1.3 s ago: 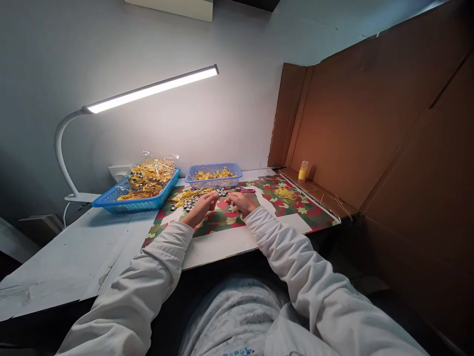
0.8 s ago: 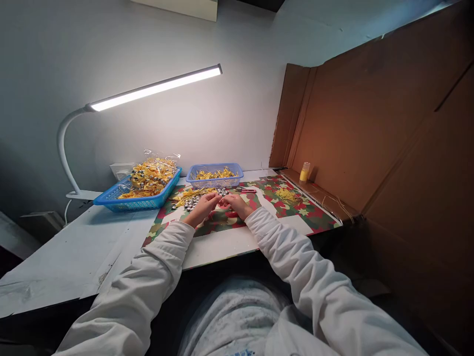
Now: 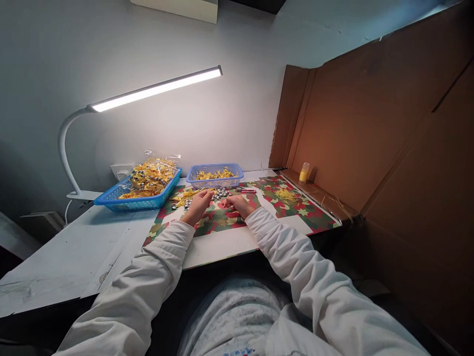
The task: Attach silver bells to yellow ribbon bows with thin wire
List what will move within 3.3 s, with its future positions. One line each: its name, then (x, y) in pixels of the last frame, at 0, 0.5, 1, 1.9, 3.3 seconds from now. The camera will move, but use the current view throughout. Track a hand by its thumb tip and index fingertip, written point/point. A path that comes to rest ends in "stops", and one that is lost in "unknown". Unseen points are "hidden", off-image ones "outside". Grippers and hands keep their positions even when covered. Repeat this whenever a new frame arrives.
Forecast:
left hand: (215, 192)/(208, 199) (213, 192)/(207, 199) (212, 192)/(205, 198) (210, 192)/(204, 198) (227, 199)/(224, 208)

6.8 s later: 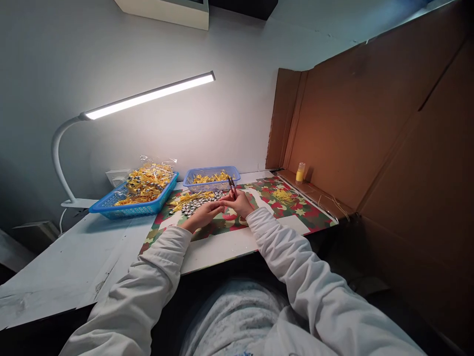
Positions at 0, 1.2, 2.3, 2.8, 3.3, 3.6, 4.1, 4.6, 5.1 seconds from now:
red-handled thread snips: (233, 188) (253, 201) stops
yellow ribbon bow: hidden hidden hidden (193, 189) (215, 191) (218, 192) stops
thin yellow wire: (223, 203) (226, 192) (226, 191) (227, 191) (223, 194) (224, 196) stops
left hand: (227, 208)/(225, 213) (226, 182)/(219, 194) (179, 203)/(183, 201) (196, 191)/(189, 192) (216, 194)/(211, 192) (218, 197)/(216, 191) stops
right hand: (221, 200)/(232, 198) (210, 182)/(206, 188) (230, 185)/(231, 186) (227, 189)/(229, 193) (223, 196)/(222, 195) (223, 199)/(223, 199) stops

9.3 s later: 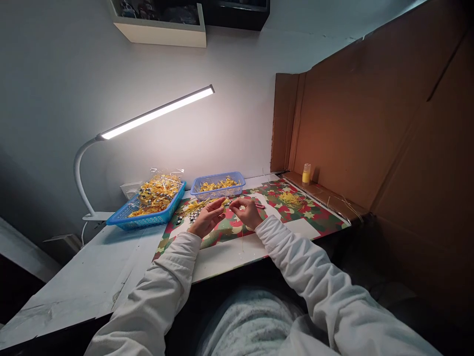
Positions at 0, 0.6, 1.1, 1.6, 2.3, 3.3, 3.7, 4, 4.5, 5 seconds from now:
yellow ribbon bow: (227, 202) (228, 203) (229, 203) (229, 205) (228, 207) (230, 212) (227, 210) (225, 211) (231, 220) (228, 219)
thin yellow wire: (230, 205) (230, 206) (230, 207) (231, 210) (230, 207) (237, 181) (241, 181) (242, 182) (241, 188) (235, 198)
left hand: (224, 208)/(225, 199) (226, 210)/(227, 201) (227, 210)/(227, 200) (229, 211)/(228, 201) (231, 215)/(233, 204) (231, 218)/(236, 213) (225, 214)/(231, 199) (224, 213)/(229, 202) (230, 221)/(236, 221) (216, 215)/(218, 215)
right hand: (230, 207)/(230, 210) (225, 208)/(227, 210) (227, 206)/(230, 209) (228, 208)/(228, 211) (229, 207)/(228, 210) (239, 152)/(243, 157) (250, 149)/(254, 156) (255, 149)/(258, 155) (248, 155)/(252, 160) (233, 188)/(235, 190)

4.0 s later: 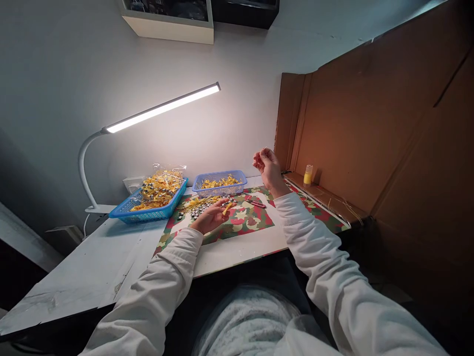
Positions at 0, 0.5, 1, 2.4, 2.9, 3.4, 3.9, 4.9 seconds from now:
yellow ribbon bow: (227, 209) (232, 218) (229, 217) (229, 217) (229, 217) (229, 217) (229, 217) (221, 205)
thin yellow wire: (244, 180) (243, 186) (237, 196) (228, 203) (227, 205) (226, 206) (233, 203) (232, 194)
small silver bell: hidden hidden hidden (224, 200) (225, 203) (224, 204) (224, 207) (225, 211)
left hand: (225, 210)/(231, 200) (231, 218)/(236, 219) (216, 213)/(219, 212) (226, 204)/(223, 199) (228, 205)/(226, 208) (225, 204)/(223, 206) (229, 219)/(225, 219) (227, 207)/(222, 204)
right hand: (258, 148)/(261, 154) (251, 153)/(255, 159) (235, 186)/(237, 189) (228, 204)/(229, 207) (226, 206)/(226, 207) (222, 207)/(224, 210) (237, 190)/(238, 195) (233, 180)/(241, 190)

